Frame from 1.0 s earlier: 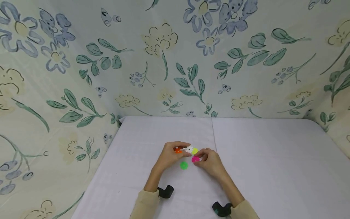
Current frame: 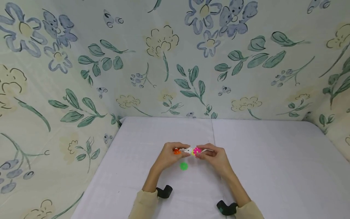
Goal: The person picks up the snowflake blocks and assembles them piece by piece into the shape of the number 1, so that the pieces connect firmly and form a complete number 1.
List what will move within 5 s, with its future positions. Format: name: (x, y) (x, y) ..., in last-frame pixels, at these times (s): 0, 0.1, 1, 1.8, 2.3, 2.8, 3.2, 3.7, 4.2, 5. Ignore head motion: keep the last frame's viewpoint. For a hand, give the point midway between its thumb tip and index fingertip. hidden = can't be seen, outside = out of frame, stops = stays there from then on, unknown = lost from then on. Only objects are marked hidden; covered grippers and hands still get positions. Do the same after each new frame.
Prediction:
pink snowflake block: (197, 151) (197, 151) (196, 151) (196, 152) (195, 152) (193, 152) (194, 153) (191, 153) (189, 152) (188, 151)

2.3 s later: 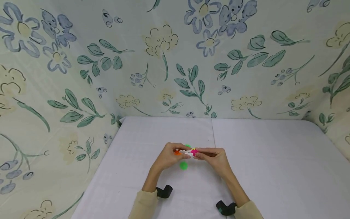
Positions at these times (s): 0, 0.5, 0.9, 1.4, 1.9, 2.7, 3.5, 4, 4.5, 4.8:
white snowflake block: (189, 153) (187, 153) (186, 155) (185, 153) stops

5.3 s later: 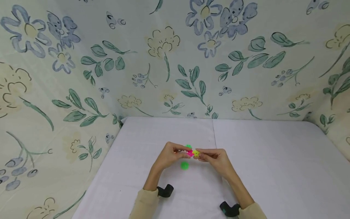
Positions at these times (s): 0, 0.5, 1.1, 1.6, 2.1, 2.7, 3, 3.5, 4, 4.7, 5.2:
red, white and orange snowflake block chain: (179, 151) (180, 151) (179, 153) (179, 152) (178, 151) (169, 149) (169, 149) (169, 149) (171, 149) (173, 150) (175, 151)
pink snowflake block: (190, 153) (191, 154) (190, 154) (188, 154) (186, 153) (177, 149) (178, 150) (178, 150) (179, 151) (181, 151) (184, 152)
yellow snowflake block: (196, 153) (196, 153) (196, 153) (194, 154) (193, 153) (183, 150) (183, 150) (184, 150) (185, 150) (187, 151) (190, 153)
green snowflake block: (189, 147) (189, 147) (189, 147) (189, 147) (189, 147) (189, 147) (189, 147) (188, 147) (190, 149) (196, 153) (198, 153)
left hand: (194, 154) (194, 154) (196, 155) (197, 154) (195, 154) (186, 151) (186, 151) (186, 152) (187, 152) (190, 153) (192, 154)
right hand: (202, 153) (202, 153) (202, 151) (200, 152) (198, 151) (196, 146) (193, 146) (190, 148) (190, 152) (198, 155) (201, 153)

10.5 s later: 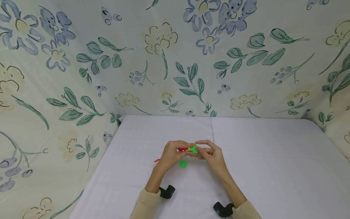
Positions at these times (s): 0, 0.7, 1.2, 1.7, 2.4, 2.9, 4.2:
red, white and orange snowflake block chain: (177, 150) (169, 147) (168, 147) (170, 148) hidden hidden hidden
pink snowflake block: (183, 150) (173, 147) (173, 148) (174, 150) (176, 150) stops
yellow snowflake block: (189, 149) (180, 147) (179, 148) (180, 150) (183, 151) stops
green snowflake block: (194, 150) (185, 148) (185, 149) (186, 150) (188, 151) stops
green snowflake block: (183, 164) (183, 164) (183, 164) (183, 165) (193, 157) (197, 149) (196, 150)
left hand: (197, 150) (188, 149) (187, 150) (188, 151) (191, 152) stops
right hand: (199, 146) (194, 153) (185, 163) (185, 167) (196, 159) (200, 150) (200, 151)

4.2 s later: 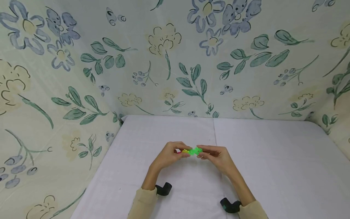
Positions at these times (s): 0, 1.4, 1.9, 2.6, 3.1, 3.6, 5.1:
pink snowflake block: (179, 152) (181, 153) (181, 152) (181, 152) (183, 152) (182, 152) (195, 149)
yellow snowflake block: (185, 151) (187, 153) (187, 152) (188, 152) (189, 152) (189, 151) (196, 144)
green snowflake block: (192, 152) (193, 153) (193, 153) (194, 153) (195, 153) (194, 152) (197, 139)
green snowflake block: (198, 151) (197, 153) (197, 152) (198, 152) (199, 152) (198, 152) (199, 133)
left hand: (195, 153) (196, 155) (197, 154) (197, 155) (198, 154) (198, 153) (199, 143)

